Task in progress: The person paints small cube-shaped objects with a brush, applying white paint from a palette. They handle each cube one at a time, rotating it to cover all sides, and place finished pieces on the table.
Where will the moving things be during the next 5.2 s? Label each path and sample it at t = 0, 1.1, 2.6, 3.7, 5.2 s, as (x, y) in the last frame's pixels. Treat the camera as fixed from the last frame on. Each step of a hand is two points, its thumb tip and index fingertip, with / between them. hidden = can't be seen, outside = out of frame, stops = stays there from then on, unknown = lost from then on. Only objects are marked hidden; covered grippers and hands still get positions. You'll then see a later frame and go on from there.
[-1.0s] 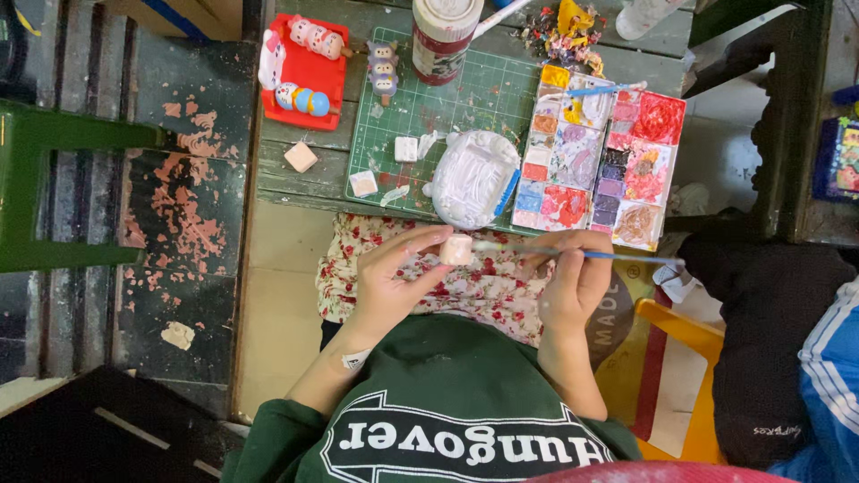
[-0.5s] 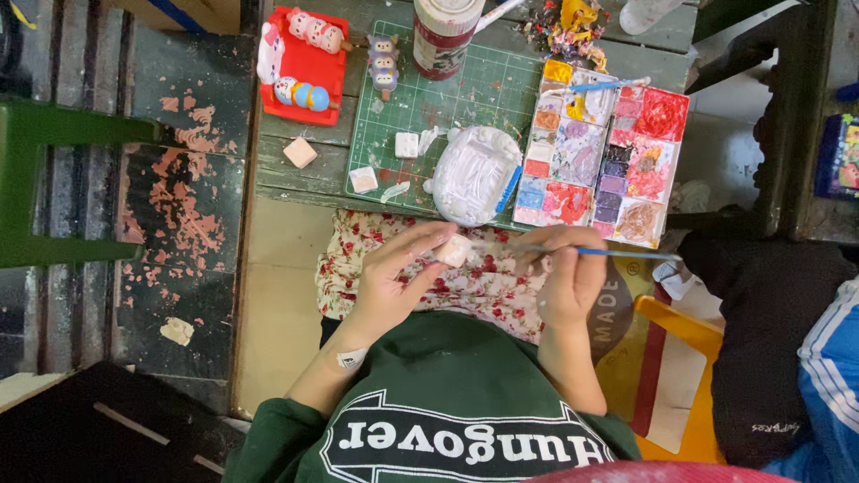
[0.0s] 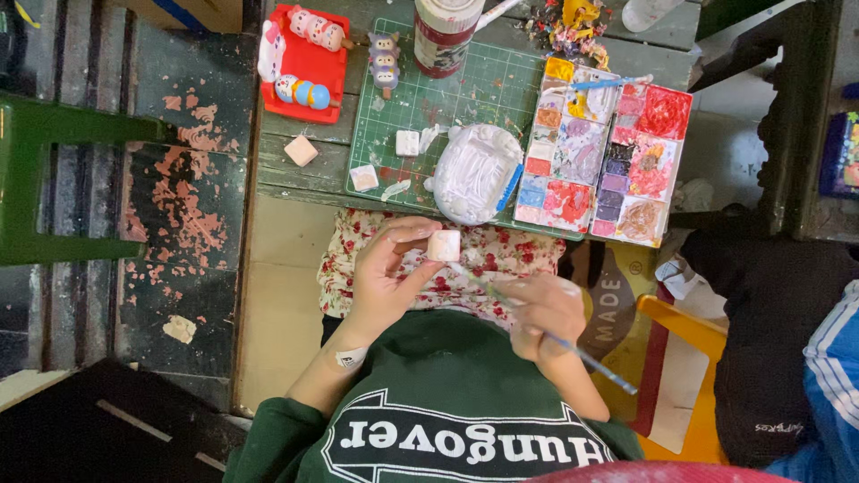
small pale pink cube: (444, 246) (428, 241) (413, 235) (420, 238) (446, 243)
long thin blue paintbrush: (545, 330) (634, 187) (627, 159) (600, 166) (548, 297)
left hand: (440, 263)/(431, 233) (423, 262)/(410, 222) (410, 257)/(393, 231) (416, 259)/(401, 233) (438, 264)/(433, 236)
right hand: (528, 308)/(523, 309) (632, 178)/(632, 180) (617, 150)/(608, 153) (599, 158)/(594, 160) (538, 288)/(527, 282)

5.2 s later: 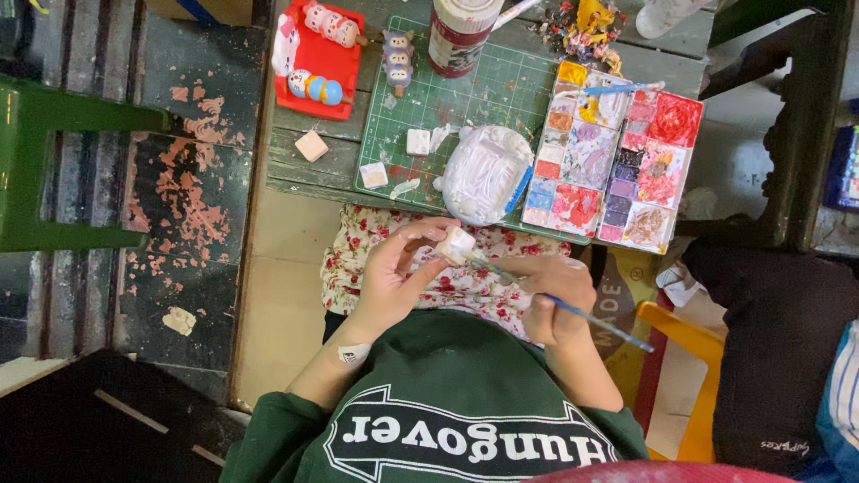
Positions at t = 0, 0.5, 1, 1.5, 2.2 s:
long thin blue paintbrush: (557, 301) (554, 309) (565, 294) (561, 299) (602, 262)
left hand: (446, 264)/(442, 237) (446, 263)/(440, 236) (442, 262)/(423, 226) stops
right hand: (547, 292)/(536, 285) (543, 300)/(533, 290) (551, 284)/(537, 276) (547, 286)/(536, 275) (582, 260)/(568, 251)

